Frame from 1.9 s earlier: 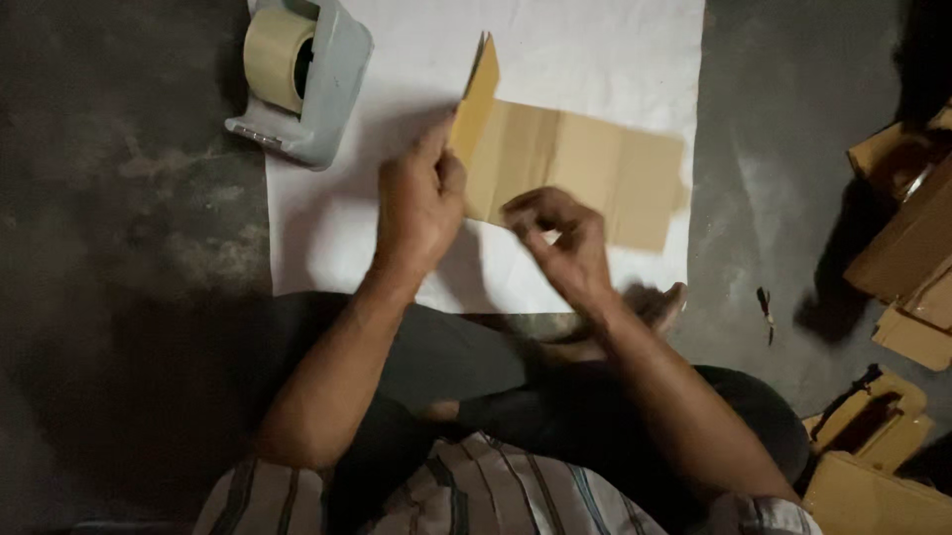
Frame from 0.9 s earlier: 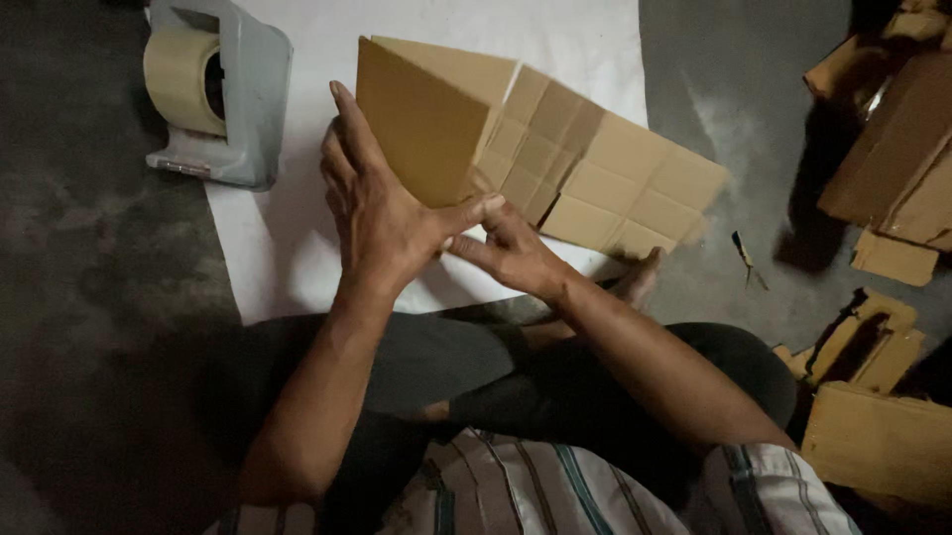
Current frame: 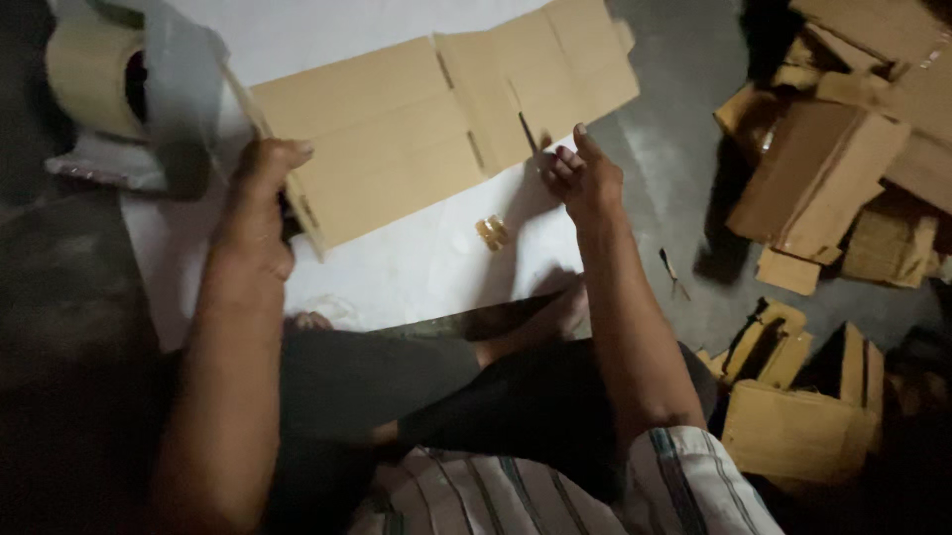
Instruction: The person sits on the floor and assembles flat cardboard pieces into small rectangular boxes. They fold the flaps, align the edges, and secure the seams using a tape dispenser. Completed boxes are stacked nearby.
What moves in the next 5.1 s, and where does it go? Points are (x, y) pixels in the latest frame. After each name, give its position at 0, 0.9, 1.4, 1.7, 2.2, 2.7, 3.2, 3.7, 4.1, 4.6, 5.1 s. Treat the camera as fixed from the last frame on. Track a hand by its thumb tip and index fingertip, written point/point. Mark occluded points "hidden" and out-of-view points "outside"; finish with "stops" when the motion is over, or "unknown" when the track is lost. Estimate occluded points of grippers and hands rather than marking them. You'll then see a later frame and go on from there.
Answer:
flat yellow-brown cardboard box blank: (439, 111) (500, 136) (471, 147) (466, 147) (479, 131) (446, 124) (447, 137) (438, 139) (446, 129) (448, 132) (438, 127)
left hand: (297, 146)/(312, 122) (306, 170)/(294, 164) (306, 168)/(297, 161) (309, 168)/(292, 159) (299, 174)/(287, 160) (366, 190)/(314, 145) (370, 198)/(311, 141) (388, 201)/(324, 143) (404, 199)/(312, 131) (392, 186)/(314, 138) (393, 216)/(331, 145)
right hand: (584, 132)/(576, 143) (633, 129)/(631, 129) (626, 138)/(634, 140) (627, 128)/(653, 143) (653, 94)/(667, 108) (421, 170)/(411, 156) (416, 206)/(402, 175) (400, 195)/(392, 172) (405, 190)/(393, 157) (416, 186)/(413, 153) (416, 185)/(408, 151)

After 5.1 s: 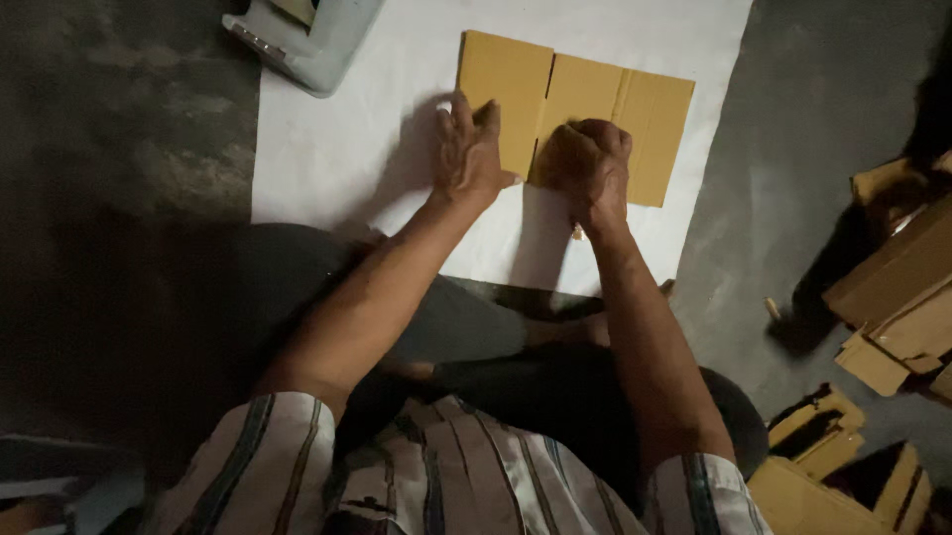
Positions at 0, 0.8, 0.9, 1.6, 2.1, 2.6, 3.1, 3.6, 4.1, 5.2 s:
flat yellow-brown cardboard box blank: (571, 119) (569, 118) (566, 116) (567, 117) (577, 108) (572, 99) stops
short strip of clear tape: hidden hidden hidden hidden hidden hidden hidden hidden (324, 55) (346, 87)
left hand: (517, 185)/(490, 100) (491, 186)/(522, 57) (492, 187)/(522, 64) (518, 128)/(484, 52) (528, 138)/(531, 78) (475, 100)/(455, 58) (310, 53)/outside (327, 48)/(276, 5) (326, 60)/(318, 73) (331, 76)/(318, 78)
right hand: (558, 163)/(565, 130) (554, 185)/(555, 132) (559, 189)/(553, 132) (572, 161)/(633, 107) (571, 158)/(638, 97) (530, 129)/(543, 122) (333, 2)/(340, 11) outside/(358, 9) (333, 55)/(336, 69) (356, 95)/(359, 102)

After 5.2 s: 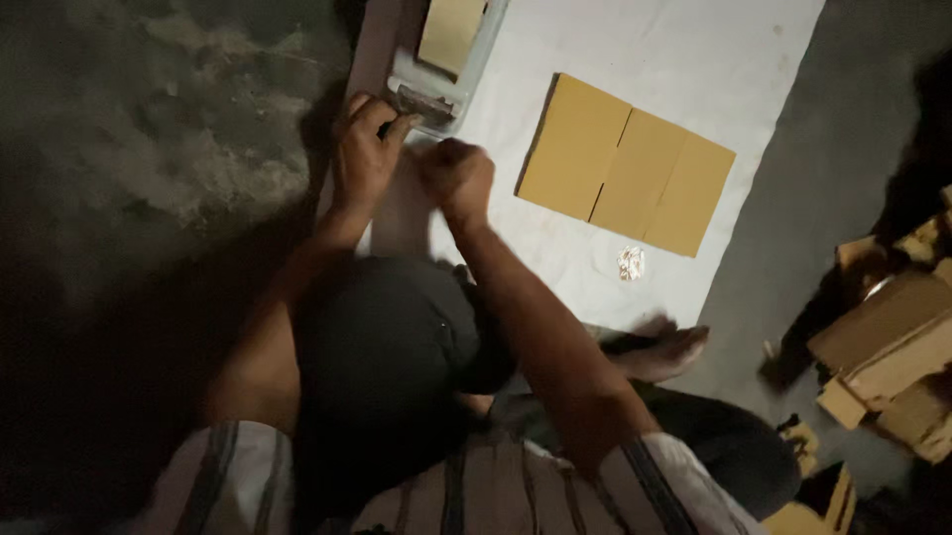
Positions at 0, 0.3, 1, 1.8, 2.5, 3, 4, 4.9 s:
short strip of clear tape: (422, 143) (489, 211) (668, 334) (675, 266) (639, 288) (618, 252) (605, 169) hidden
left hand: (407, 127)/(394, 128) (412, 133)/(394, 137) (670, 370)/(675, 297) (658, 271)/(651, 267) (623, 267)/(625, 272) (602, 243)/(597, 238) (583, 161)/(587, 160) (594, 177)/(578, 122)
right hand: (432, 154)/(433, 160) (501, 209)/(500, 216) (664, 344)/(656, 341) (679, 321)/(656, 293) (676, 293)/(641, 287) (634, 271)/(633, 270) (634, 176)/(644, 180) (570, 218)/(602, 178)

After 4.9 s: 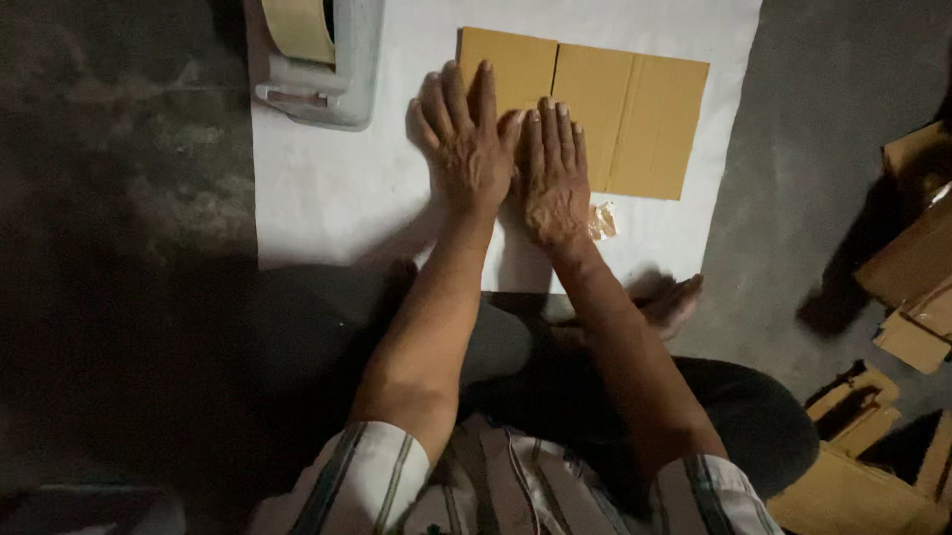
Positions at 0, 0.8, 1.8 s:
left hand: (524, 113)/(483, 59) (484, 112)/(483, 64) (488, 131)/(462, 83)
right hand: (518, 164)/(540, 113) (524, 93)/(551, 46) (656, 201)/(675, 184)

